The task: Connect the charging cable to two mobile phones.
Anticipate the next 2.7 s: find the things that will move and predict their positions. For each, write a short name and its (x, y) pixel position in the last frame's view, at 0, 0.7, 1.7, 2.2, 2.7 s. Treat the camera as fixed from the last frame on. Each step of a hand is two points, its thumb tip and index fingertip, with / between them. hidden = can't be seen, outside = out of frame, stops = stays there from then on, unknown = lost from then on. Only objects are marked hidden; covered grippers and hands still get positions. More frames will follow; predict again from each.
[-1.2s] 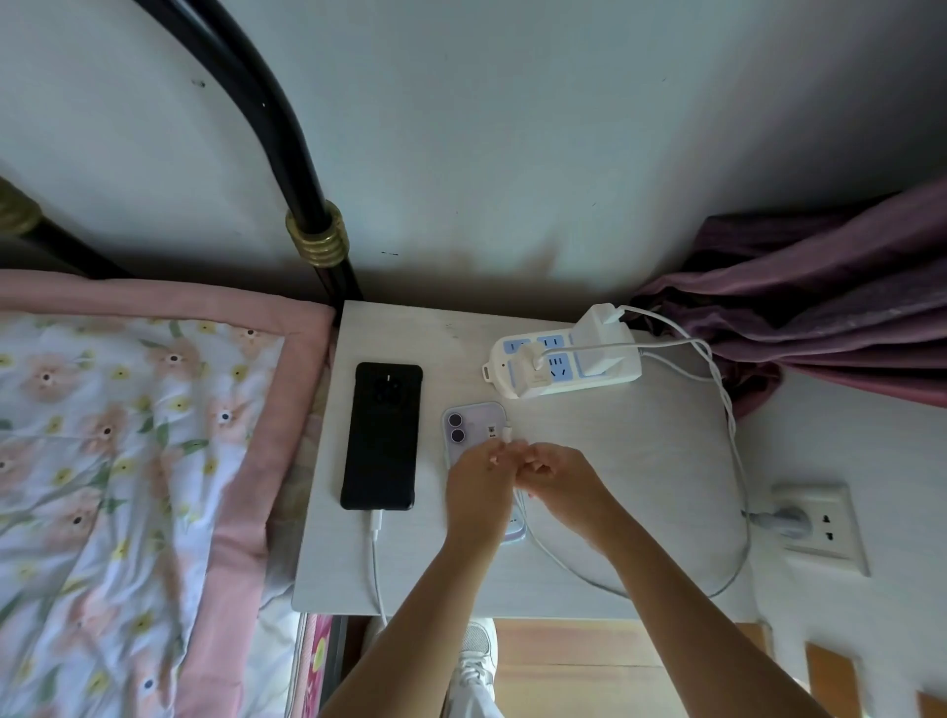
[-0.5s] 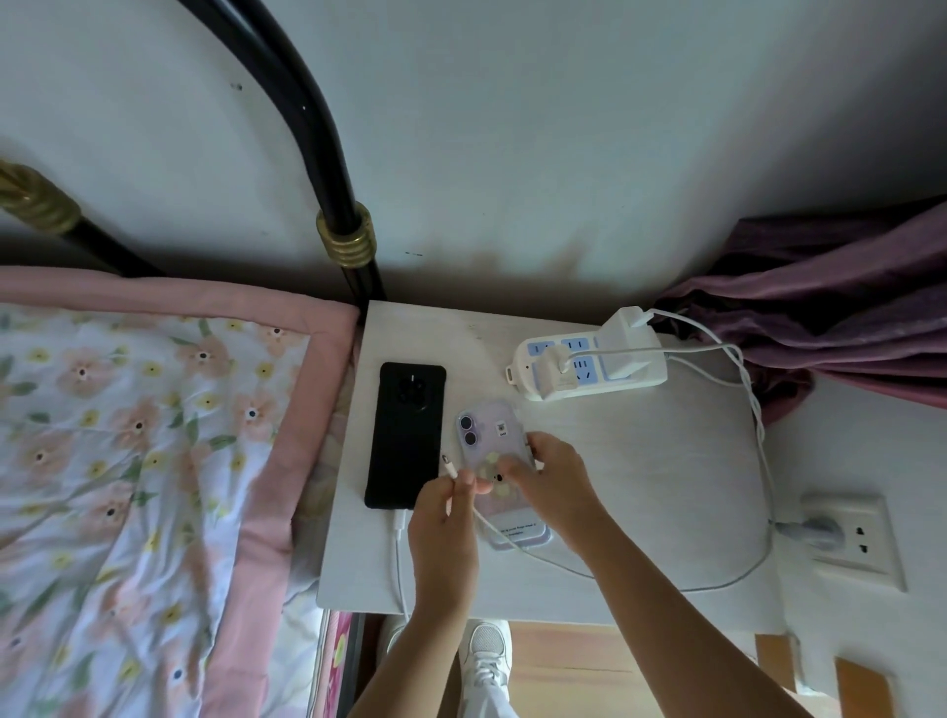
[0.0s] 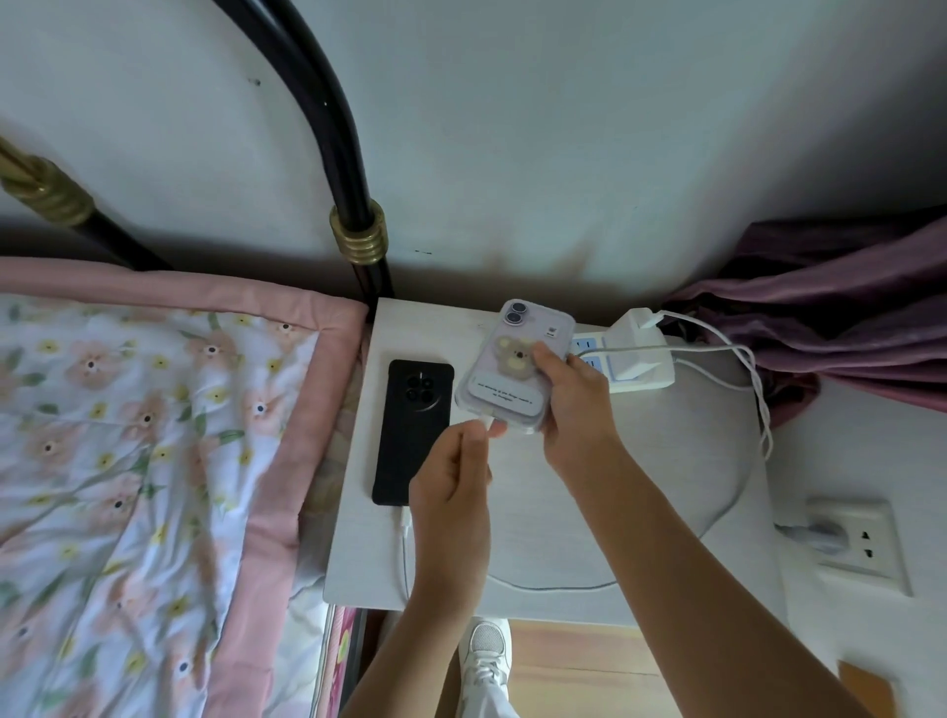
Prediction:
lilac phone with flower case: (516, 364) (494, 376) (493, 446) stops
white charging cable: (724, 514) (715, 518) (722, 575) (733, 578) (733, 578)
left hand: (472, 428)/(505, 436) (463, 427)/(494, 448) (482, 514)/(482, 520) (483, 500)/(474, 528) (476, 497)/(462, 513)
right hand: (529, 347)/(524, 340) (508, 358)/(510, 353) (501, 431)/(501, 425) (502, 423)/(519, 415) (496, 429)/(516, 434)

